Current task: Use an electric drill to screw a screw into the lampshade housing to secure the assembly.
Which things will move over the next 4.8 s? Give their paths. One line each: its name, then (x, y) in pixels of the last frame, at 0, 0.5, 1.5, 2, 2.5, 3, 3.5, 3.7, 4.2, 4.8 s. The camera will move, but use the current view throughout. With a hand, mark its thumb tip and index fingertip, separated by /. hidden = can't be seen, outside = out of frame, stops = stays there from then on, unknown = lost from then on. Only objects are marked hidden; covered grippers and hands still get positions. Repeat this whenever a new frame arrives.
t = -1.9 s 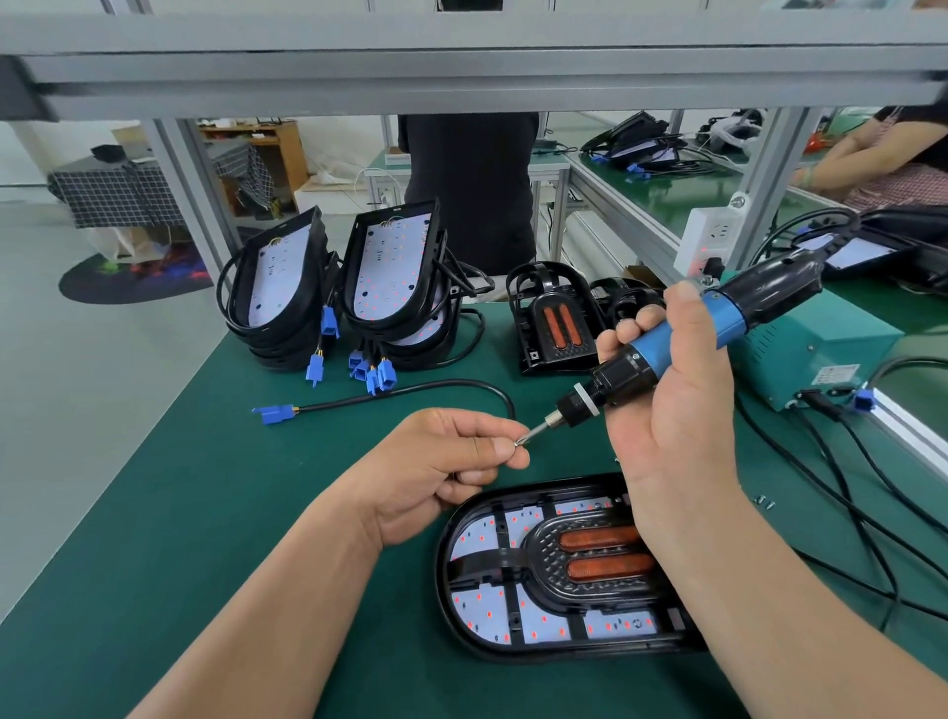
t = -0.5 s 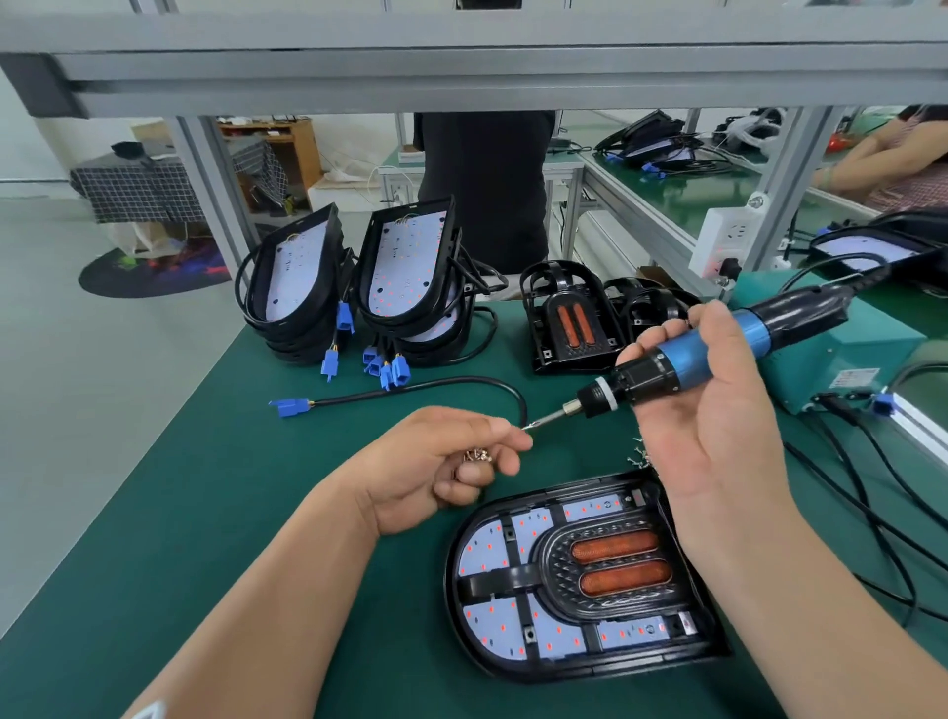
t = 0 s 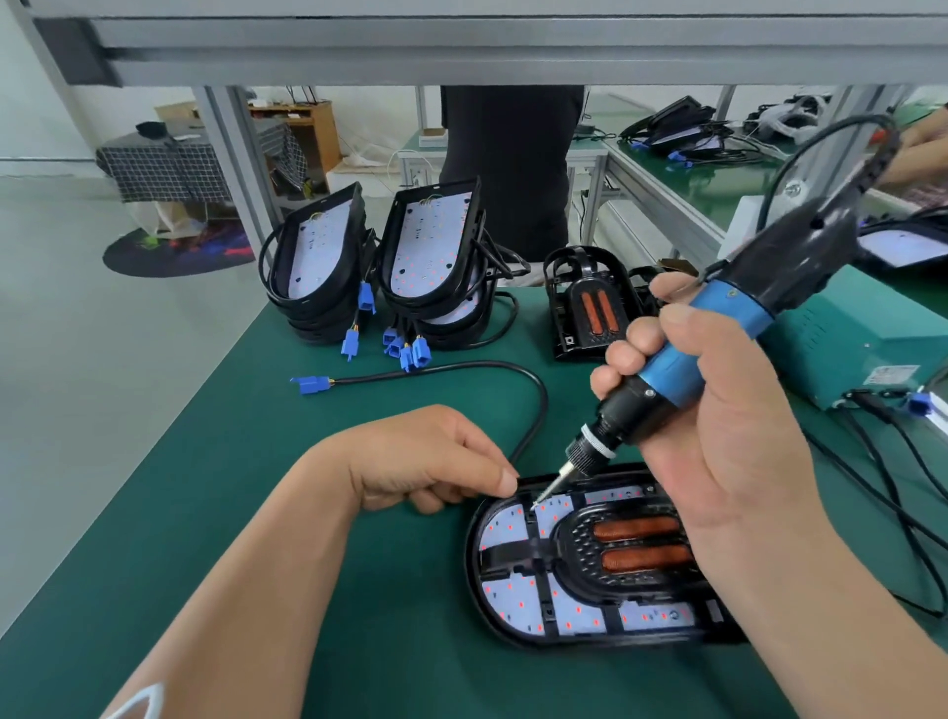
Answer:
blue and black electric screwdriver: (704, 338) (675, 351) (631, 345) (626, 354) (704, 345) (739, 347) (733, 348) (728, 351) (728, 351) (722, 347)
left hand: (508, 496)/(508, 502) (513, 494)/(515, 500) (519, 491)/(515, 499) (516, 492)/(518, 498) (494, 429)/(517, 426) (534, 435)/(557, 437) (529, 437)/(545, 431) (527, 436)/(544, 429) (527, 439)/(544, 432) (531, 434)/(541, 422)
right hand: (653, 320)/(653, 296) (618, 339)/(625, 309) (567, 355)/(584, 320) (563, 375)/(551, 300) (660, 326)/(664, 288) (714, 305)/(728, 291) (708, 308)/(714, 292) (703, 311)/(710, 293) (701, 312)/(710, 299) (725, 297)/(708, 312)

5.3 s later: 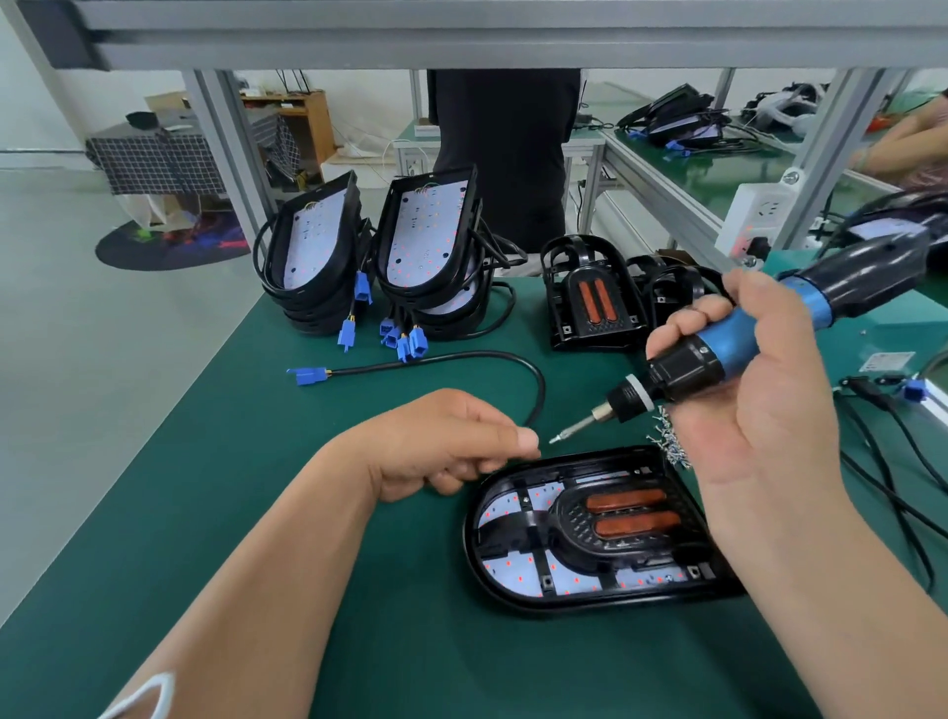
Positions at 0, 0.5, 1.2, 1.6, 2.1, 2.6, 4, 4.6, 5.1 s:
blue and black electric screwdriver: (752, 331) (719, 349) (683, 365) (666, 369) (694, 362) (762, 327) (733, 331) stops
black lampshade with orange reflectors: (595, 529) (590, 520) (586, 522) (589, 527) (589, 527) (617, 556) stops
small silver screw: (552, 442) (557, 549) (544, 563) (542, 572) hidden hidden hidden hidden hidden
left hand: (530, 446)/(522, 469) (536, 467)/(531, 469) (540, 465)/(536, 468) (542, 467)/(537, 470) (542, 468)/(536, 472) (519, 404)/(523, 417) (546, 423)/(561, 411) (550, 429)/(561, 414) (555, 434)/(562, 420)
right hand: (726, 275)/(721, 283) (675, 323)/(660, 305) (625, 350)/(611, 320) (607, 372)/(602, 342) (635, 361)/(605, 313) (753, 276)/(741, 294) (715, 288)/(711, 298) (716, 288)/(713, 297) (728, 275)/(715, 292)

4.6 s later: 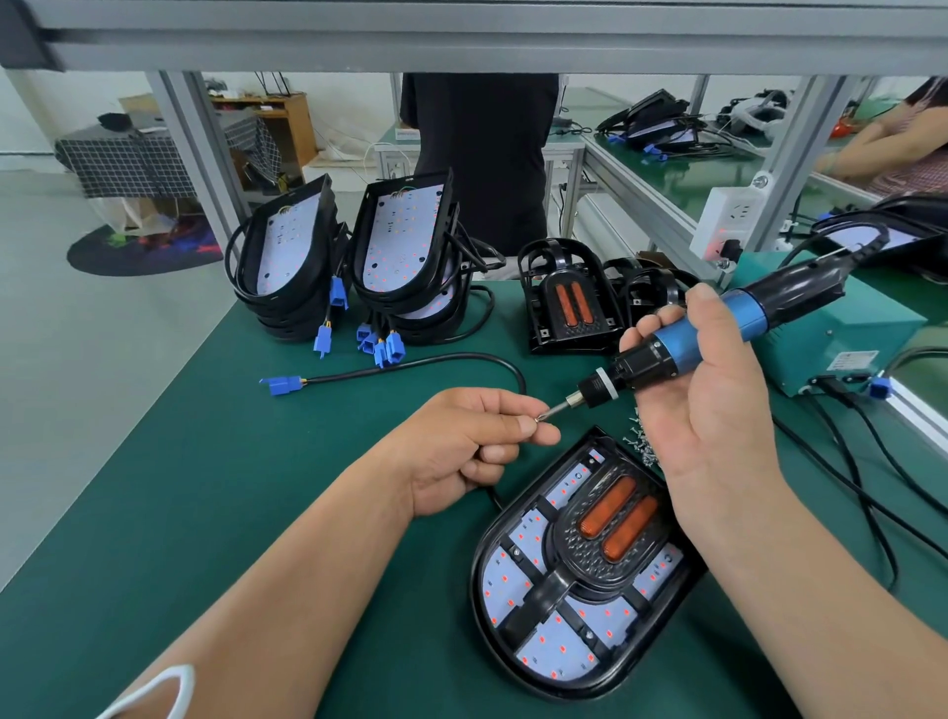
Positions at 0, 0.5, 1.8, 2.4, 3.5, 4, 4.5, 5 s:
blue and black electric screwdriver: (704, 334) (706, 327) (717, 331) (734, 336) (847, 322) (831, 336) (813, 339) (869, 350)
black lampshade with orange reflectors: (587, 562) (587, 562) (587, 562) (587, 562) (543, 522) stops
small silver screw: (538, 421) (543, 425) (542, 424) (545, 419) (638, 477) (632, 491) stops
left hand: (527, 433)/(538, 418) (532, 438)/(539, 423) (531, 436)/(543, 419) (528, 441)/(547, 438) (531, 439)/(493, 460) (528, 438)/(496, 453) (527, 440)/(484, 456) (538, 441)/(483, 461)
right hand: (685, 291)/(684, 299) (696, 278)/(685, 295) (679, 297)/(685, 302) (706, 295)/(698, 309) (768, 280)/(750, 279) (730, 294)/(717, 283) (714, 302)/(701, 285) (719, 304)/(709, 286)

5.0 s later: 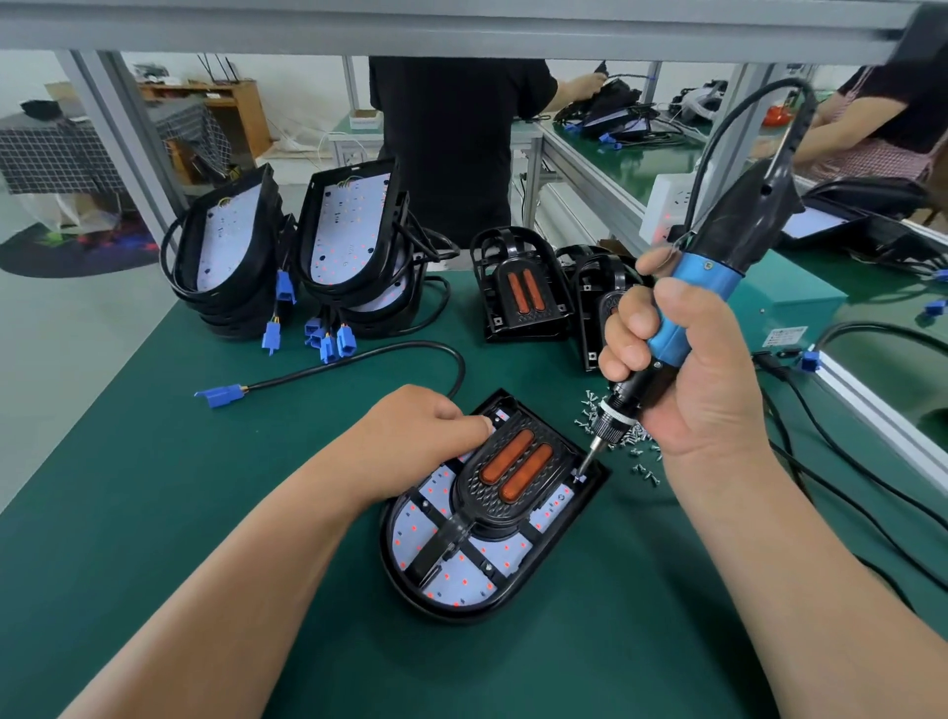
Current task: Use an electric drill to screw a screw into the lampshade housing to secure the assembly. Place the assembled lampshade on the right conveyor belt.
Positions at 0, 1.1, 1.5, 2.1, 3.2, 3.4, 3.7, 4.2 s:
blue and black electric screwdriver: (687, 311) (721, 303) (729, 322) (740, 377) (733, 404) stops
left hand: (490, 428)/(434, 450) (488, 425)/(435, 442) (484, 424)/(425, 439) (487, 417)/(419, 430) (401, 357)/(397, 373) (284, 378)/(292, 393) (281, 383)/(284, 402) (320, 387)/(328, 401)
right hand: (650, 285)/(641, 269) (708, 260)/(678, 264) (730, 277)/(694, 302) (704, 346)/(749, 387) (698, 343)/(732, 331) (650, 341)/(658, 357) (587, 389)/(592, 398) (550, 426)/(534, 427)

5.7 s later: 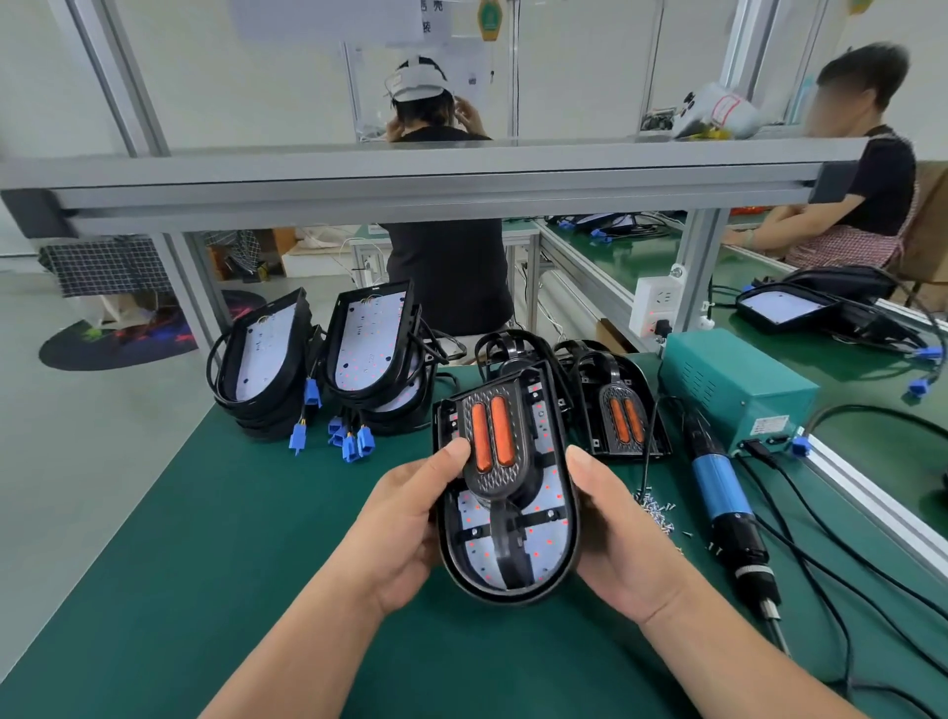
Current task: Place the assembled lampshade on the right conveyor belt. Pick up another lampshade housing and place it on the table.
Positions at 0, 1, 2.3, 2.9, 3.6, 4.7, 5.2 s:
black lampshade with orange reflectors: (505, 486) (798, 358) outside outside outside hidden hidden
black housing with white LED board: (369, 341) (369, 341) (369, 341) (369, 341) (369, 341) (372, 343) (432, 325)
left hand: (469, 448)/(500, 475) (453, 460)/(469, 491) (460, 457)/(474, 491) (464, 462)/(476, 494) (462, 463)/(473, 496) (444, 455)/(462, 483) (423, 459)/(447, 466)
right hand: (551, 445)/(496, 450) (820, 368)/(778, 346) outside outside (715, 420)/(702, 434) (408, 332)/(430, 333) (467, 347)/(476, 365)

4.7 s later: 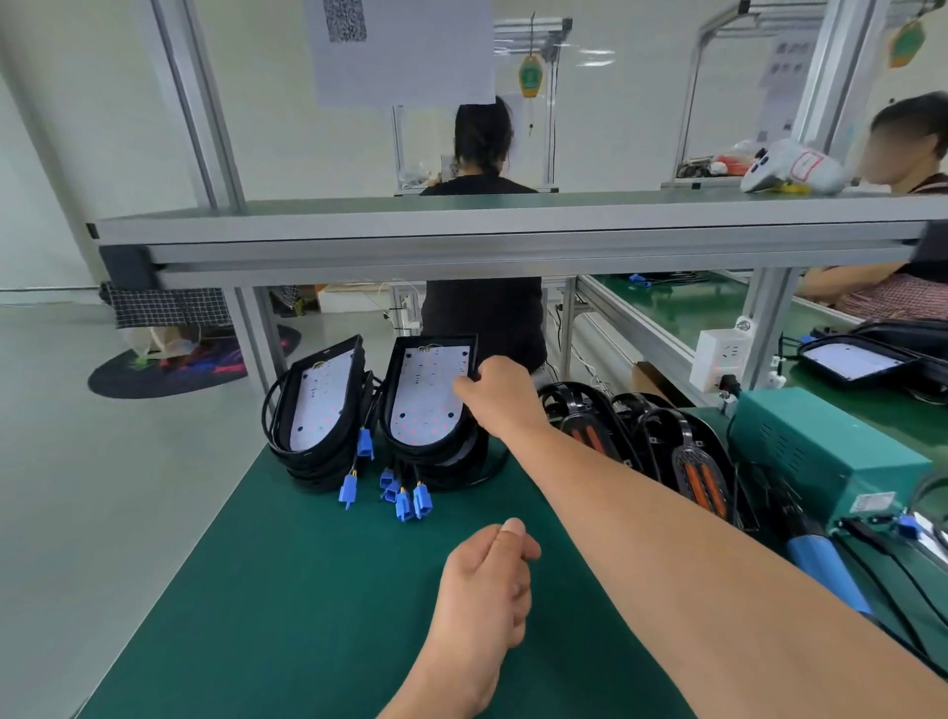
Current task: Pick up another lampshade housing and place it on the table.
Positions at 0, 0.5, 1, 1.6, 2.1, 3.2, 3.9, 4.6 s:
black housing with white LED board: (430, 394) (496, 380) (579, 456) (538, 445) (546, 455) (598, 553) (703, 705) outside
left hand: (515, 525)/(534, 558) (487, 526)/(511, 533) (486, 500)/(532, 522) (507, 507)/(509, 536) (493, 501)/(489, 554) (515, 525)/(507, 582) (501, 533)/(488, 579) (546, 620)/(479, 672)
right hand: (467, 384)/(492, 387) (533, 404)/(545, 425) (589, 479)/(585, 505) (571, 460)/(569, 480) (574, 428)/(544, 426) (647, 442)/(616, 436) (723, 606)/(685, 588) (666, 619)/(645, 628)

